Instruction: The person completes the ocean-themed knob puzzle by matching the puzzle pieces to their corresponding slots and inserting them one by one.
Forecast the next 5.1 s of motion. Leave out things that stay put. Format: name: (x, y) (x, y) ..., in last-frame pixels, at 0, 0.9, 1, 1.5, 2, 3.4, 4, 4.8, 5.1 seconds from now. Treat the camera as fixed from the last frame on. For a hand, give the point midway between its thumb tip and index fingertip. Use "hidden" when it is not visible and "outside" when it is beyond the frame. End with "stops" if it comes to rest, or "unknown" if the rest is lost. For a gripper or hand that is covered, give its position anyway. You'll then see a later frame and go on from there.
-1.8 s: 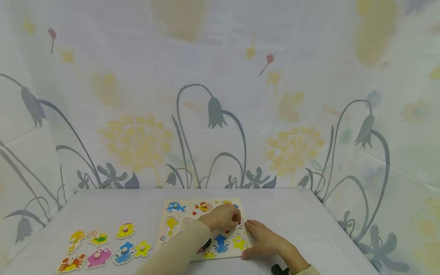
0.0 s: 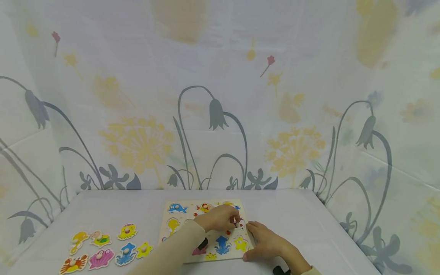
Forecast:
yellow octopus puzzle piece: (127, 232) (127, 232) (127, 232) (127, 232) (127, 232) (128, 232) (130, 230) (150, 234) (161, 235)
left hand: (237, 225) (197, 242) (192, 243) (170, 235) (147, 225) (133, 230) (135, 228) (155, 232) (166, 232)

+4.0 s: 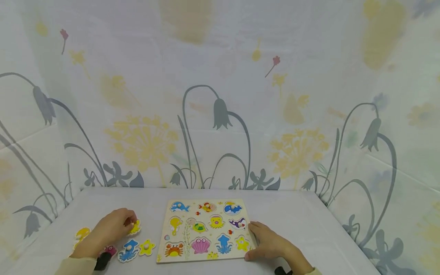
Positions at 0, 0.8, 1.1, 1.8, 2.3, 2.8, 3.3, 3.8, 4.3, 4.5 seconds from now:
yellow octopus puzzle piece: (133, 227) (153, 232) (164, 233) (197, 227) (216, 223) stops
left hand: (138, 225) (158, 229) (168, 230) (199, 225) (213, 222) (218, 220) stops

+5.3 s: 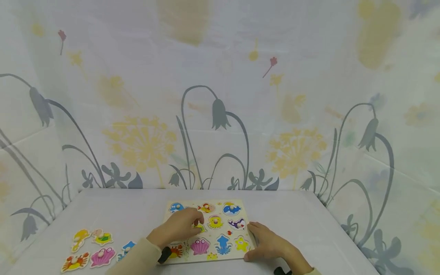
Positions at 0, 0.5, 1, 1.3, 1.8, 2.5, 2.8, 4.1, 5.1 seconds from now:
green turtle puzzle piece: (103, 237) (103, 237) (103, 237) (103, 237) (103, 237) (105, 237) (105, 237) (136, 233) (180, 228)
left hand: (203, 227) (173, 233) (144, 234) (126, 232) (111, 232) (110, 234) (109, 234) (140, 231) (183, 225)

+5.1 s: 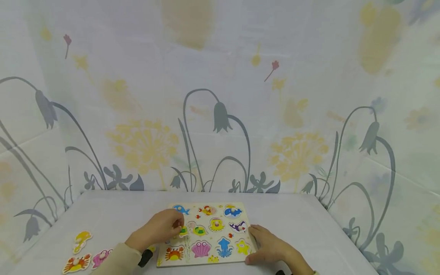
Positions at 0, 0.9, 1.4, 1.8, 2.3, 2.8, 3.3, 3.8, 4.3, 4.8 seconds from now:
green turtle puzzle piece: (181, 230) (199, 230) stops
left hand: (184, 227) (199, 226) (201, 227) (201, 228) (201, 228) (201, 233) (188, 239) (171, 241) (142, 240) (124, 239)

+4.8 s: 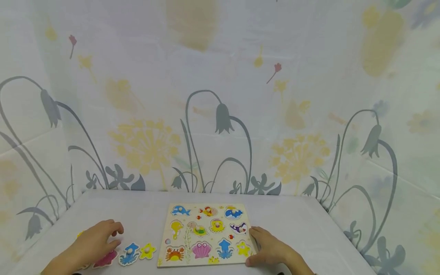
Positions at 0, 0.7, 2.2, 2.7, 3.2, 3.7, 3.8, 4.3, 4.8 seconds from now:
yellow seahorse puzzle piece: (83, 239) (83, 239) (105, 232) (136, 228) (165, 226) (177, 228) stops
left hand: (125, 239) (98, 231) (108, 232) (140, 229) (167, 226) (178, 227) stops

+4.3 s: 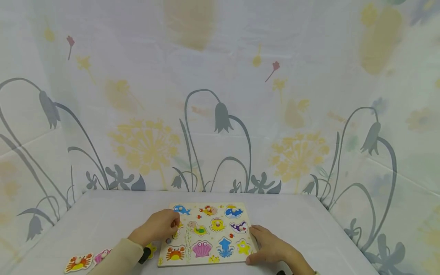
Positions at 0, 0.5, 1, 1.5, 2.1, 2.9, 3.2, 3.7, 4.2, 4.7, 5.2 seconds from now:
yellow starfish puzzle piece: (151, 250) (151, 250) (151, 250) hidden hidden (150, 252) (150, 252) (153, 249) (170, 248) (206, 245) (234, 244)
left hand: (179, 227) (179, 227) (179, 229) (172, 238) (162, 245) (154, 249) (153, 249) (155, 247) (173, 245) (208, 242) (235, 241)

